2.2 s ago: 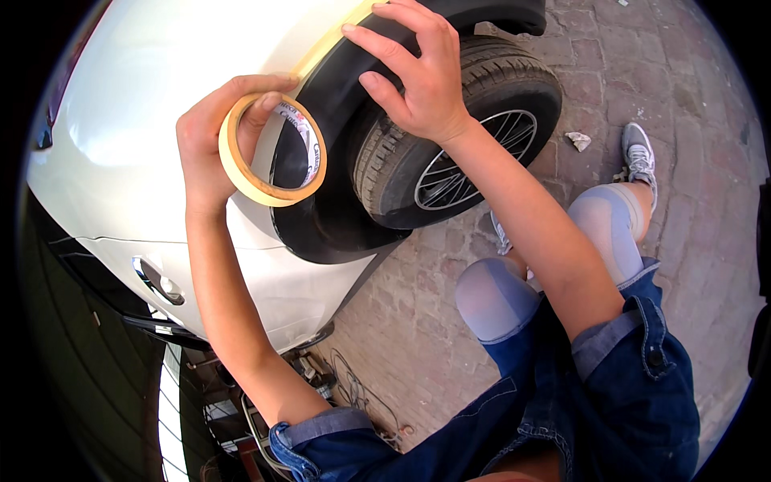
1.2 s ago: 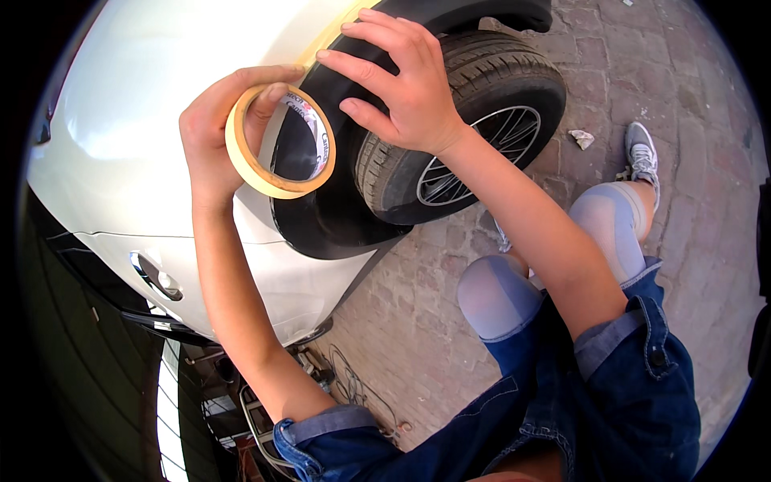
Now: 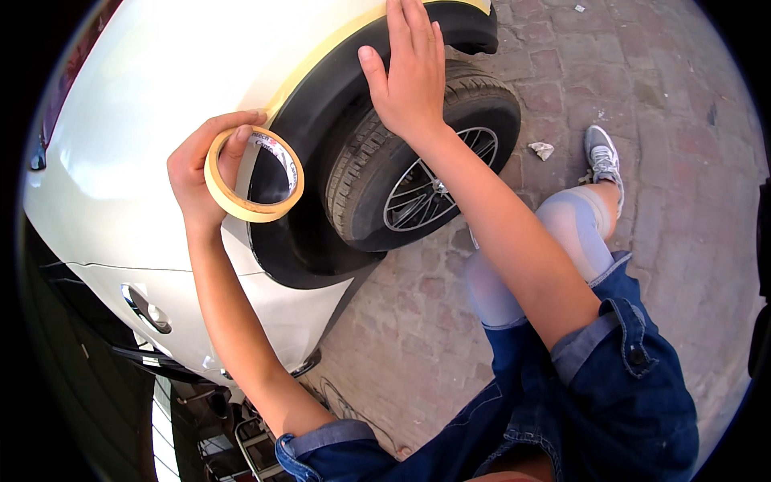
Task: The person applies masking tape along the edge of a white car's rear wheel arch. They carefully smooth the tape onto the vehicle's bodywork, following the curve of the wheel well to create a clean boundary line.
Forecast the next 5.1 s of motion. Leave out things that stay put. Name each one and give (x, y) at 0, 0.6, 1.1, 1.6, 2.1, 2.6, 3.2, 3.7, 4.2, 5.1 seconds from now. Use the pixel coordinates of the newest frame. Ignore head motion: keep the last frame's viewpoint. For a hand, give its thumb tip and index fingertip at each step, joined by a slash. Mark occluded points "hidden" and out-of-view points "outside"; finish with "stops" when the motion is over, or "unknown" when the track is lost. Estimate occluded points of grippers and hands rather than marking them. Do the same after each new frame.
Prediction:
roll of yellow masking tape: (254, 174) (254, 170) (252, 184) (237, 215) (233, 223) (234, 224) (238, 226) (234, 230) (238, 227) (241, 226)
left hand: (247, 121)/(253, 116) (250, 119)/(255, 115) (252, 141)/(257, 121) (232, 195)/(238, 159) (232, 185)/(237, 170) (226, 179)/(235, 170) (231, 179)/(240, 170) (223, 180)/(235, 173) (230, 176)/(239, 170) (232, 174)/(242, 169)
right hand: (365, 48)/outside (320, 129)/(311, 66) (317, 129)/(300, 73) (316, 133)/(302, 74) unknown

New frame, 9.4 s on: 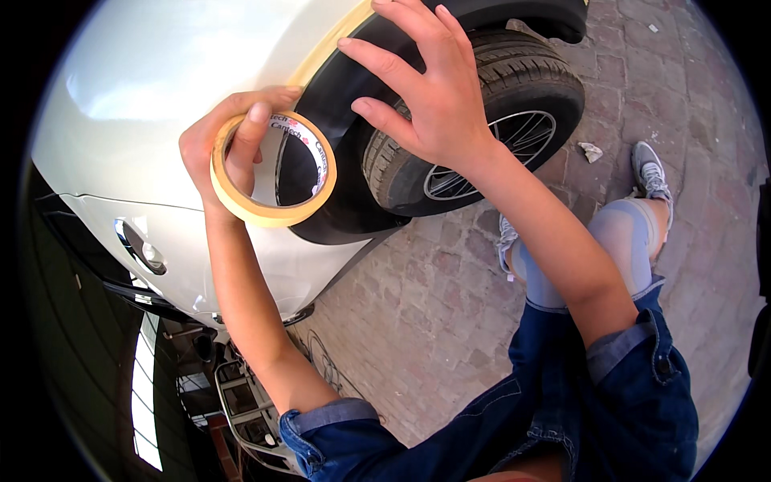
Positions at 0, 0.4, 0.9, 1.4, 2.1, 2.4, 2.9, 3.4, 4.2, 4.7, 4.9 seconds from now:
roll of yellow masking tape: (273, 167) (274, 168) (275, 168) (281, 156) (287, 139) (282, 144) (273, 140) (271, 146) (290, 127) (284, 155) (285, 173)
left hand: (265, 95)/(281, 97) (266, 95)/(280, 97) (263, 95)/(279, 101) (265, 92)/(283, 90) (273, 74)/(285, 93) (266, 80)/(281, 98) (254, 74)/(271, 93) (254, 85)/(269, 98) (275, 65)/(287, 86) (290, 96)/(294, 100) (286, 121)/(296, 118)
right hand: (361, 102)/(349, 35) (386, 70)/(371, 15) (345, 121)/(335, 58) (343, 114)/(340, 29) outside unknown

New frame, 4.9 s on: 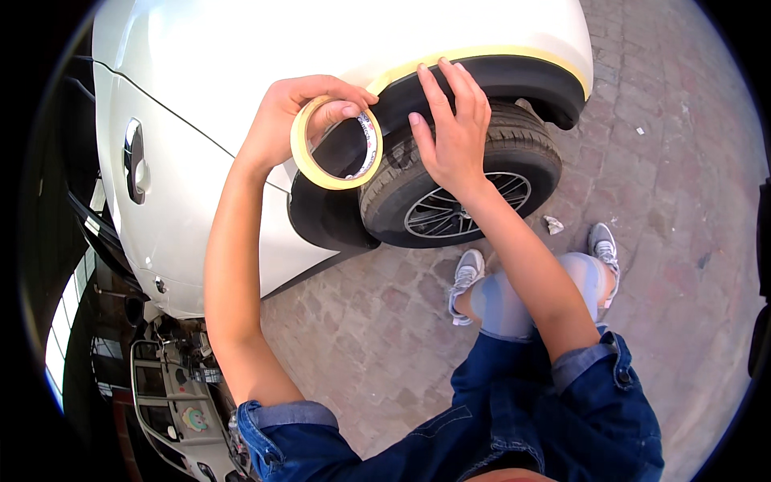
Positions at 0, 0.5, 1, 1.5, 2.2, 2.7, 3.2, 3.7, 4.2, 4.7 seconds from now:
roll of yellow masking tape: (336, 142) (290, 160) (301, 163) (309, 159) (308, 159) (308, 159) (296, 158) (307, 159) (312, 158) (317, 157)
left hand: (359, 104)/(362, 106) (305, 117)/(323, 131) (326, 116)/(325, 132) (327, 110)/(328, 125) unknown
right hand: (415, 116)/(421, 72) (413, 113)/(421, 67) (411, 114)/(418, 68) (414, 114)/(416, 69) (395, 130)/(393, 83) (416, 107)/(419, 63) (405, 118)/(401, 72) unknown

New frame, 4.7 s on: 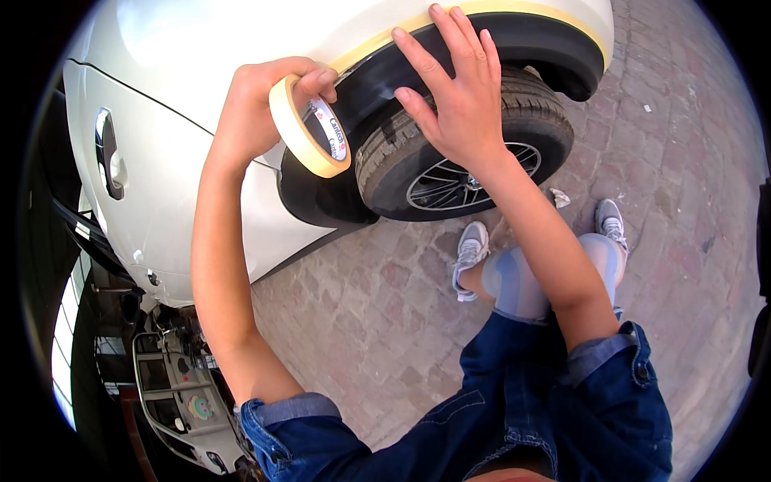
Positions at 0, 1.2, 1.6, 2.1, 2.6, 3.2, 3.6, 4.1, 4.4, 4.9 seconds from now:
roll of yellow masking tape: (310, 127) (314, 126) (310, 125) (298, 124) (286, 123) (274, 131) (280, 127) (286, 123) (283, 127) (288, 123)
left hand: (333, 75)/(326, 88) (329, 72)/(325, 93) (327, 72)/(322, 94) (317, 70)/(312, 96) (310, 66)/(302, 101) (299, 73)/(287, 110) (302, 72)/(290, 107) (308, 67)/(298, 105) (304, 72)/(294, 106) (308, 71)/(298, 101)
right hand: (403, 96)/(399, 32) (448, 59)/(450, 14) (366, 118)/(358, 55) (447, 64)/(471, 11) (487, 41)/(532, 14) (507, 39)/(557, 23) unknown

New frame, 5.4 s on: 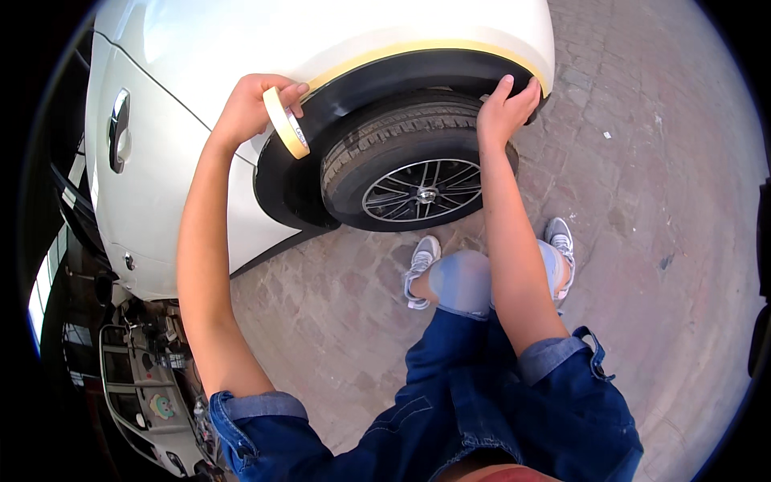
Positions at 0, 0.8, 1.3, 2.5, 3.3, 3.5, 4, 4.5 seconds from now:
roll of yellow masking tape: (286, 123) (275, 139) (264, 157) (279, 147) stops
left hand: (302, 87)/(293, 110) (299, 95)/(303, 114) (280, 122)/(288, 128) (286, 108)/(291, 121) stops
right hand: (506, 77)/(536, 78) (359, 114)/(350, 74) unknown

